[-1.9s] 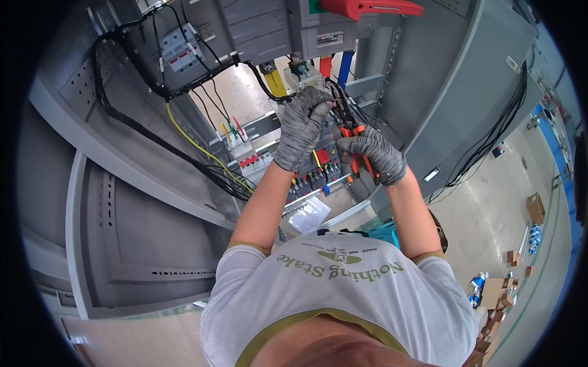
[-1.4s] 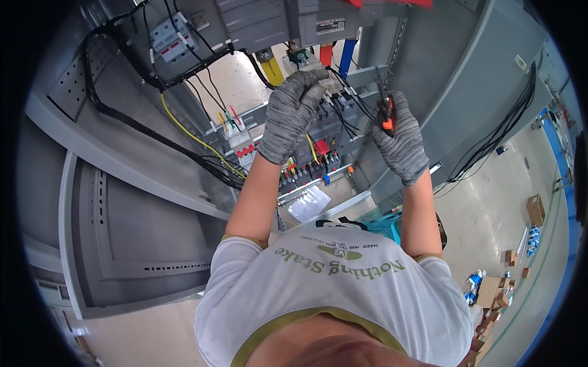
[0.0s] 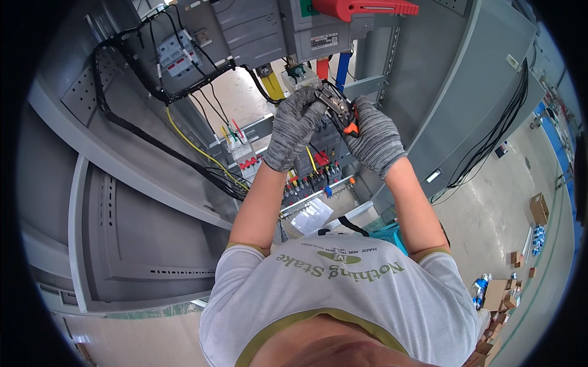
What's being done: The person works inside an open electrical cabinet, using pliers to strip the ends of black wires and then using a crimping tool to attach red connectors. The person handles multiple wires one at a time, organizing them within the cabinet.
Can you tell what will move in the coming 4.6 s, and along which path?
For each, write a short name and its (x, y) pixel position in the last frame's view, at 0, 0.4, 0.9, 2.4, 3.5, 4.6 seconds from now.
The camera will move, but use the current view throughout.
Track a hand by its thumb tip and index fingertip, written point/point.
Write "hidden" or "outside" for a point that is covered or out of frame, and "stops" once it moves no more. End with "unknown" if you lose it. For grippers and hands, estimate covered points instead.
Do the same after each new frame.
orange-handled wire stripper pliers: (345, 115) (363, 117) (374, 162) outside outside outside
black wire: (321, 91) (323, 101) (325, 118) (343, 104) stops
black wire: (195, 41) (195, 41) (195, 41) outside outside outside
left hand: (322, 104)/(325, 93) (319, 106)/(325, 102) (324, 140)/(324, 133) outside outside outside
right hand: (350, 133)/(358, 110) (352, 132)/(345, 119) (368, 191)/(354, 170) outside outside (247, 0)/outside

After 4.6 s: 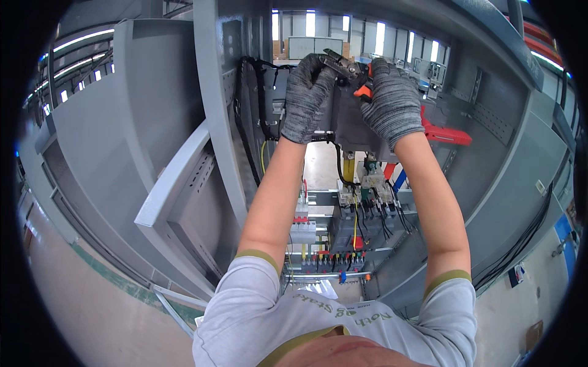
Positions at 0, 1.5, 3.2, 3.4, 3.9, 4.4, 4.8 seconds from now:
orange-handled wire stripper pliers: (356, 77) (360, 80) (424, 224) (435, 216) (418, 122) (372, 88) (347, 81)
black wire: (322, 59) (336, 54) (323, 114) stops
black wire: (308, 96) (308, 96) (308, 96) (308, 96) (310, 93) (328, 72) (315, 68)
left hand: (334, 69)/(335, 62) (335, 64)/(338, 55) (322, 107)/(327, 94) (288, 131)/(295, 119) (307, 102)/(318, 93) (331, 81)/(330, 76) (321, 78)/(323, 69)
right hand: (364, 99)/(376, 68) (358, 99)/(365, 90) (413, 236)/(412, 215) (422, 231)/(417, 206) (399, 143)/(400, 122) (375, 107)/(382, 81) (357, 105)/(366, 76)

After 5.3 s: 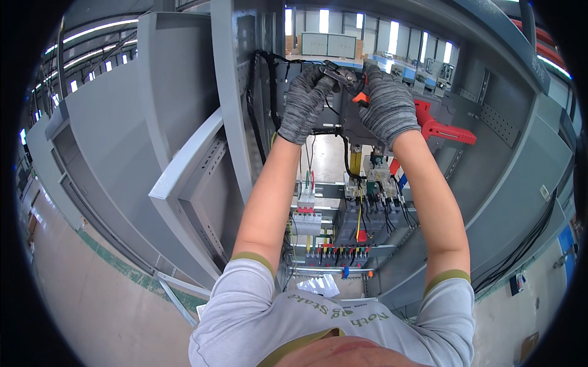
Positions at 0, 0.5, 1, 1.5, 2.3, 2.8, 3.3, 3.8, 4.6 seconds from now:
orange-handled wire stripper pliers: (355, 84) (354, 82) (353, 81) (376, 71) (438, 44) (426, 155) (372, 68) (363, 62) (355, 60)
black wire: (323, 70) (322, 66) (322, 66) (327, 64) (333, 75) (322, 103) stops
black wire: hidden hidden hidden hidden hidden (302, 96) (321, 64) (327, 71) (314, 67)
left hand: (332, 77)/(336, 73) (331, 75)/(335, 74) (331, 75)/(337, 73) (329, 73)/(334, 69) (329, 82)/(330, 74) (292, 125)/(301, 109) (319, 68)/(319, 62) (331, 75)/(331, 72) (322, 72)/(321, 65)
right hand: (363, 104)/(373, 79) (361, 101)/(370, 82) (364, 102)/(372, 80) (374, 86)/(379, 62) (422, 53)/(426, 34) (414, 167)/(412, 147) (381, 88)/(385, 67) (348, 80)/(359, 62) (362, 76)/(366, 54)

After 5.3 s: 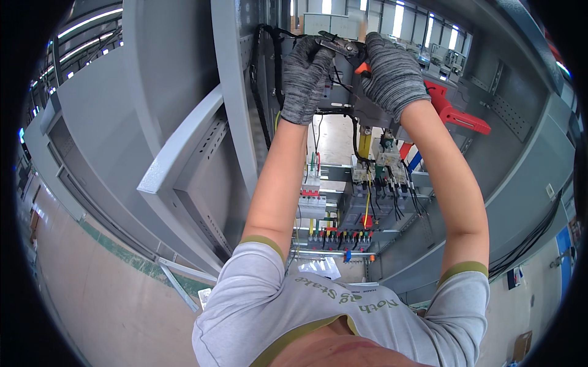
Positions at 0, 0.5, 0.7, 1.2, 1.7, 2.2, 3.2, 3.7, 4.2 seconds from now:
orange-handled wire stripper pliers: (354, 52) (356, 53) (355, 50) (385, 24) (341, 22) (376, 24) (418, 239) (348, 164) (340, 156)
black wire: (321, 41) (320, 37) (319, 36) (335, 38) (337, 49) (335, 46) hidden hidden hidden
bunch of black wires with white sleeves: (315, 136) (315, 136) (315, 136) (315, 136) (315, 136) (315, 136) (313, 157) (317, 149) (318, 149)
left hand: (329, 50)/(331, 42) (329, 48)/(330, 40) (330, 47)/(331, 40) (333, 48)/(334, 41) (331, 53)/(332, 47) (329, 50)/(329, 41) (299, 139)/(313, 143) (297, 134)/(317, 139) (298, 144)/(320, 148)
right hand: (372, 73)/(373, 47) (372, 74)/(371, 48) (370, 72)/(372, 51) (374, 48)/(375, 20) (340, 15)/(336, 26) (374, 4)/(373, 9) (404, 248)/(404, 234) (337, 182)/(329, 171) (327, 170)/(327, 166)

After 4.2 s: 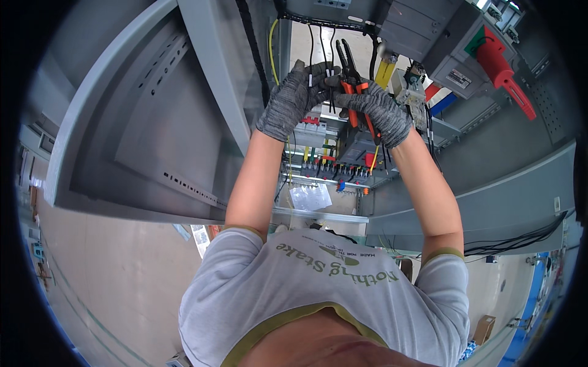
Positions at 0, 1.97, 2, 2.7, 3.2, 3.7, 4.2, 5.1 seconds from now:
orange-handled wire stripper pliers: (353, 83) (375, 211) (370, 213) (392, 87) (368, 81) (368, 85) (368, 87) (388, 79)
bunch of black wires with white sleeves: (323, 70) (322, 53) (322, 52) (329, 56) (325, 55) stops
left hand: (298, 61)/(326, 68) (330, 64)/(330, 63) (330, 63)/(330, 61) (348, 66)/(345, 64) stops
right hand: (334, 99)/(334, 93) (372, 235)/(347, 205) (367, 237)/(341, 210) (394, 105)/(406, 83) (377, 103)/(389, 76) (375, 108)/(387, 85) (373, 110)/(386, 89) (391, 96)/(403, 74)

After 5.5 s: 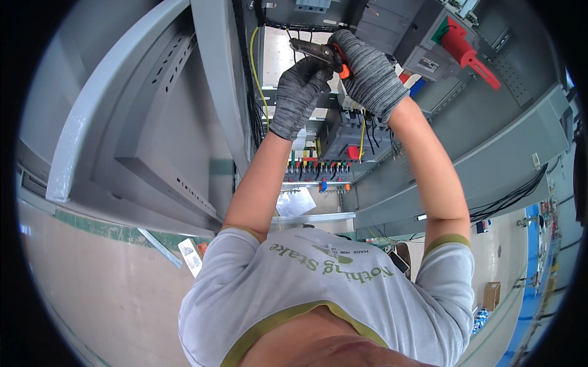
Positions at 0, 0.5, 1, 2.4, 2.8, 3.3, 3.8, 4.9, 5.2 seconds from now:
orange-handled wire stripper pliers: (331, 57) (430, 61) (362, 71) (345, 70) (339, 72) (340, 74) (341, 73) (315, 64) (360, 36)
left hand: (326, 71)/(328, 66) (313, 70)/(316, 66) (318, 64)/(315, 61) (321, 67)/(322, 62) (320, 69)/(320, 60) (321, 69)/(322, 63) (321, 68)/(323, 62) (318, 68)/(320, 61) (314, 71)/(315, 67)
right hand: (342, 66)/(332, 41) (400, 71)/(400, 50) (372, 89)/(372, 63) (351, 81)/(356, 58) (352, 88)/(358, 67) (352, 92)/(354, 68) (353, 90)/(357, 70) (331, 69)/(323, 46) (364, 47)/(362, 28)

